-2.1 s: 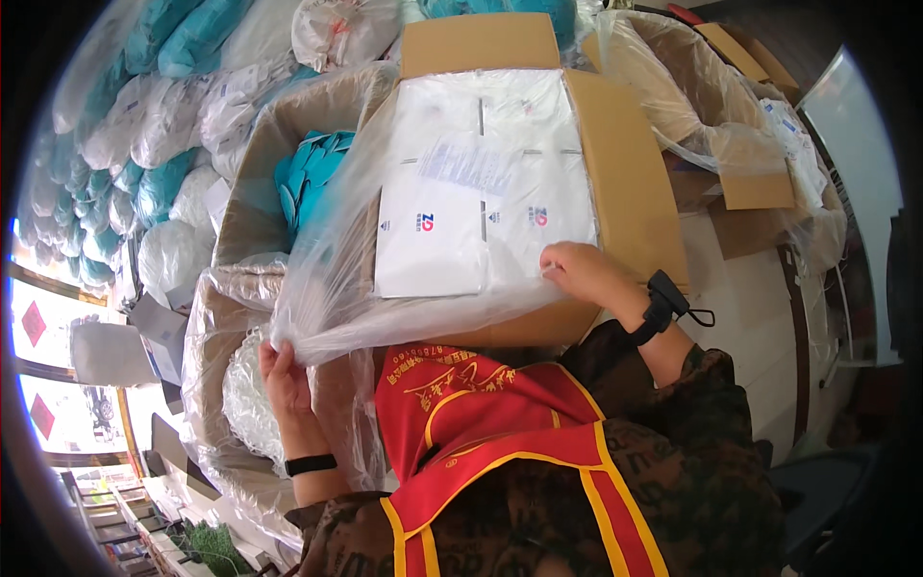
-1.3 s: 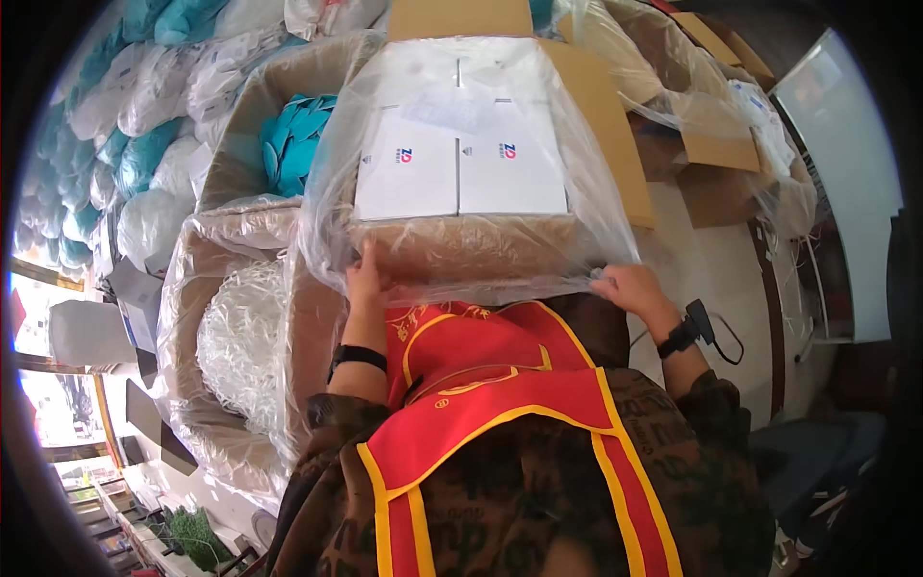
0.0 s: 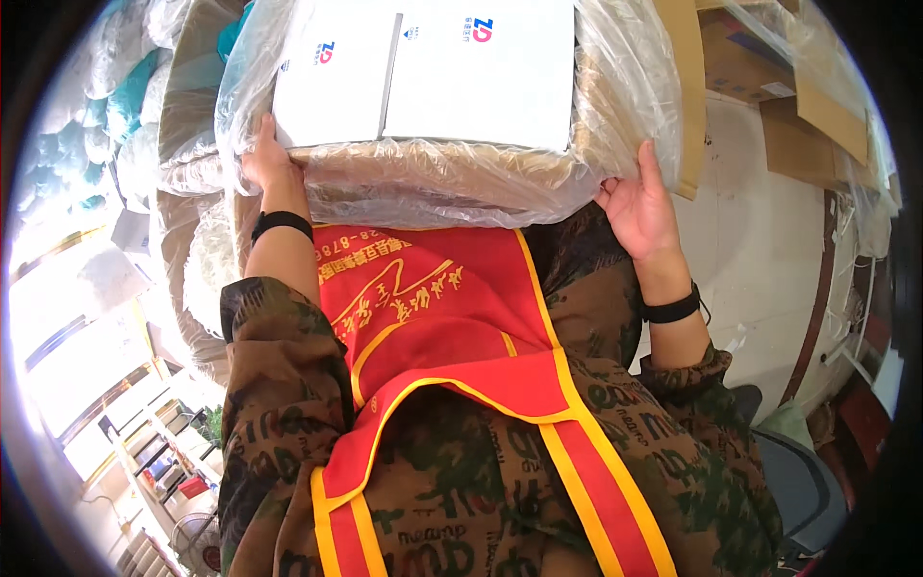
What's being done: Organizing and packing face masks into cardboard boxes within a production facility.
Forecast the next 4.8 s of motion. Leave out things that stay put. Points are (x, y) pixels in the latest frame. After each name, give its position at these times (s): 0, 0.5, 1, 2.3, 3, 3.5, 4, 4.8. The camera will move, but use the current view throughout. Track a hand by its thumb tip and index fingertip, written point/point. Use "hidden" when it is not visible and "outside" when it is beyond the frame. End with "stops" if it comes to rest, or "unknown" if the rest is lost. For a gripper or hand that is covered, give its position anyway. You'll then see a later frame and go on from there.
cardboard carton of white mask boxes: (425, 72) (425, 70) (420, 82) (440, 13) (447, 2) (439, 14) (467, 52) (479, 45)
clear plastic carton liner: (433, 166) (440, 168) (433, 170) (406, 41) (444, 19) (439, 18) outside outside
left hand: (274, 116)/(263, 126) (273, 117)/(259, 129) (273, 114)/(261, 131) (284, 109)/(280, 122) (281, 104)/(273, 111) (272, 120)/(264, 125) (269, 165)/(265, 169) (296, 164)/(303, 173)
right hand: (651, 142)/(612, 129) (651, 143)/(608, 130) (650, 141)/(607, 127) (640, 132)/(605, 118) (690, 185)/(641, 177) (659, 119)/(640, 112) (508, 7)/(517, 7) outside/(523, 7)

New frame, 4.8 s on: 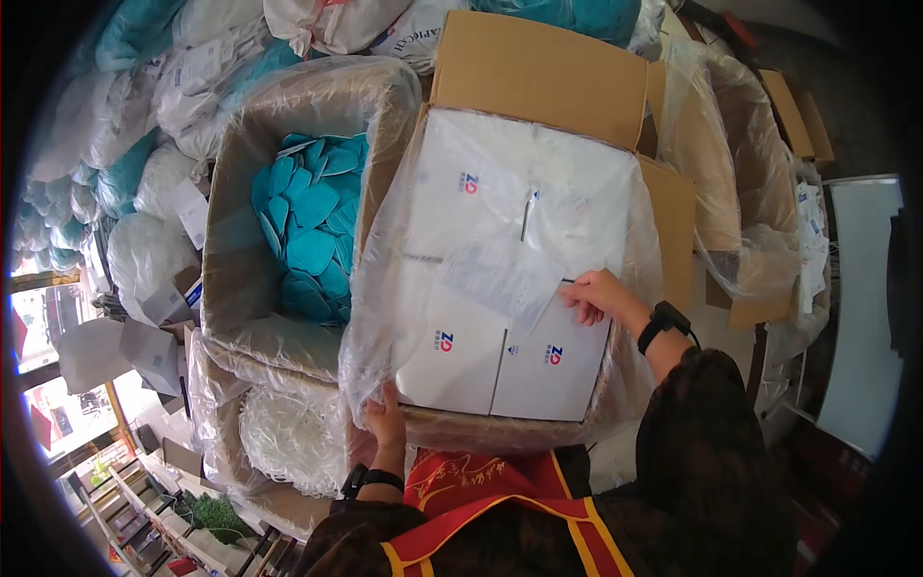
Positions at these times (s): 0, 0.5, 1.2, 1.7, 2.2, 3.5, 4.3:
cardboard carton of white mask boxes: (512, 274) (506, 267) (490, 278) (495, 265) (484, 271) (471, 296) (487, 287)
clear plastic carton liner: (505, 260) (500, 251) (549, 164) (527, 242) (504, 254) (497, 284) (503, 291)
left hand: (387, 386)/(383, 385) (385, 398)/(373, 403) (435, 158)/(419, 144) (448, 78)/(439, 91) (419, 98)/(416, 109) (356, 190)/(358, 191) (373, 197)/(369, 189)
right hand: (562, 291)/(573, 305) (567, 281)/(572, 294) (684, 175)/(688, 167) (637, 142)/(630, 146) (643, 170)/(629, 168) (662, 206)/(650, 199) (658, 215)/(645, 208)

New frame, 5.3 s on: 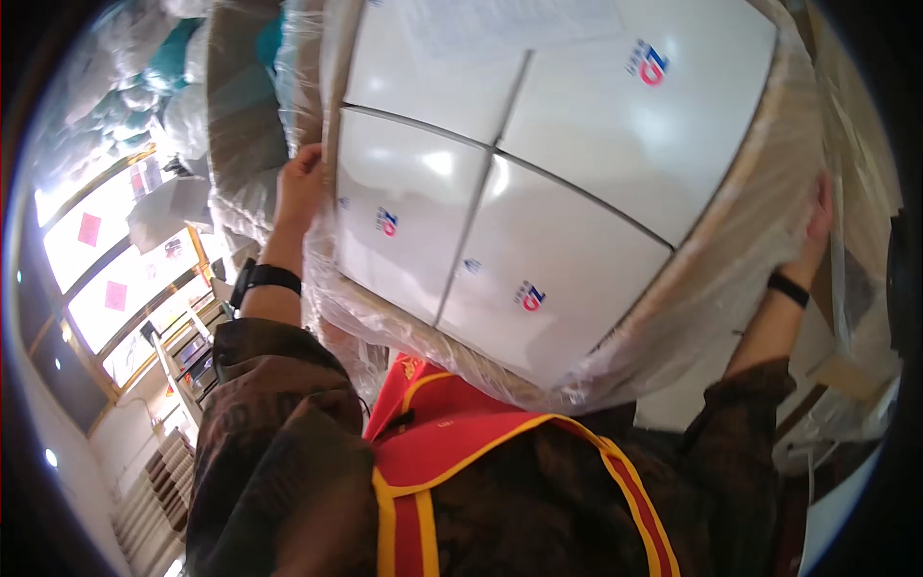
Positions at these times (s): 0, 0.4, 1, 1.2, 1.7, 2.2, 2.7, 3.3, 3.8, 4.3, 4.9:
cardboard carton of white mask boxes: (512, 166) (503, 178) (524, 119) (524, 119) (524, 119) (524, 119) (524, 119) (533, 151) (528, 156) (525, 163) (592, 171)
clear plastic carton liner: (534, 188) (525, 205) (668, 276) (665, 271) (676, 213) (608, 137) (545, 159) (505, 180) (503, 182) (512, 188) (573, 185)
left hand: (327, 158)/(332, 148) (262, 162)/(254, 141) (743, 176)/(751, 171) (734, 168)/(738, 156) (707, 160)/(712, 146) (768, 295)/(775, 281) (571, 412)/(570, 410) (513, 355)/(542, 340) (485, 353)/(490, 349) (443, 313)/(452, 301) (402, 227)/(414, 216)
right hand: (826, 184)/(809, 158) (800, 152)/(780, 130) (794, 143)/(782, 136) (786, 141)/(769, 120) (732, 254)/(725, 229) (664, 280)/(655, 278) (708, 262)/(700, 261) outside outside outside (824, 213)/(812, 207)

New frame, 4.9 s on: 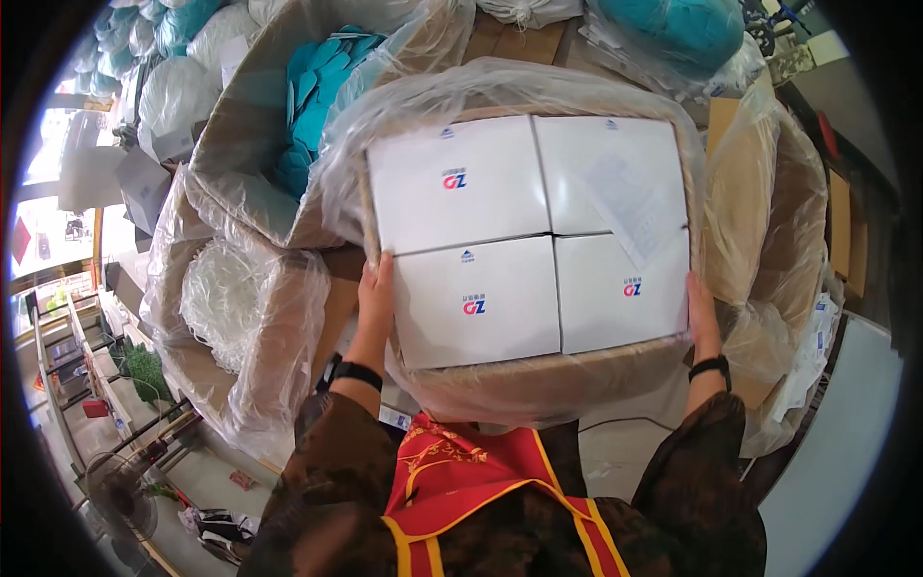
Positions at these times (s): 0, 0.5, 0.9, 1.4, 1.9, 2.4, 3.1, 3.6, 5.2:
cardboard carton of white mask boxes: (534, 242) (594, 221) (595, 218) (577, 196) (533, 206) (511, 202) (487, 202) (479, 193) (479, 193)
clear plastic carton liner: (526, 245) (579, 233) (578, 230) (569, 202) (539, 208) (518, 210) (500, 215) (511, 257) (536, 227)
left hand: (380, 257)/(382, 256) (506, 98)/(473, 95) (444, 280)/(418, 254) (470, 175)/(453, 160) (387, 251)/(355, 231) (380, 295)/(379, 298) (333, 284)/(331, 298) (405, 387)/(393, 351) (502, 460)/(504, 453)
right hand: (689, 273)/(681, 276) (687, 341)/(673, 339) (685, 338)/(670, 338) (618, 351)/(601, 341) (563, 355)/(552, 345) (608, 301)/(606, 288) (549, 327)/(553, 310) (564, 377)/(563, 372) (625, 302)/(623, 302)

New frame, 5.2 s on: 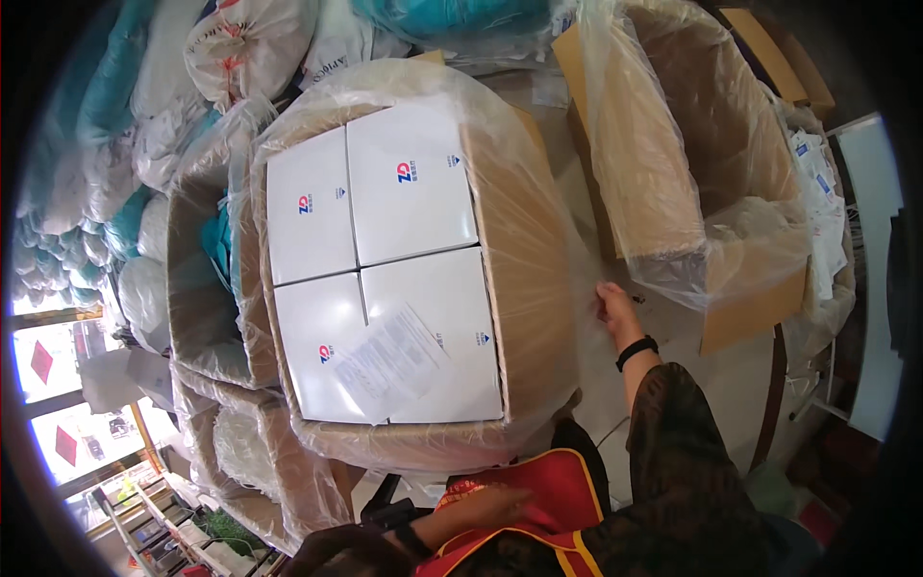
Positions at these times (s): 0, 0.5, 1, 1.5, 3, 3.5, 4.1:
clear plastic carton liner: (461, 274) (470, 265) (412, 253) (462, 252) (389, 321) stops
empty plastic-lined cardboard box: (692, 159) (692, 159) (692, 159) (692, 159) (620, 260) (613, 257) (613, 257)
left hand: (526, 505)/(529, 496) (521, 243)/(516, 206) (513, 244)/(517, 220) (504, 252)/(511, 236) (435, 501)/(432, 482) (430, 491)/(424, 477) (443, 492)/(435, 481)
right hand: (597, 289)/(595, 292) (553, 220)/(548, 195) (486, 107)/(474, 112) (523, 187)/(517, 191) (530, 413)/(538, 387) (587, 560)/(594, 544) (628, 571)/(620, 566)

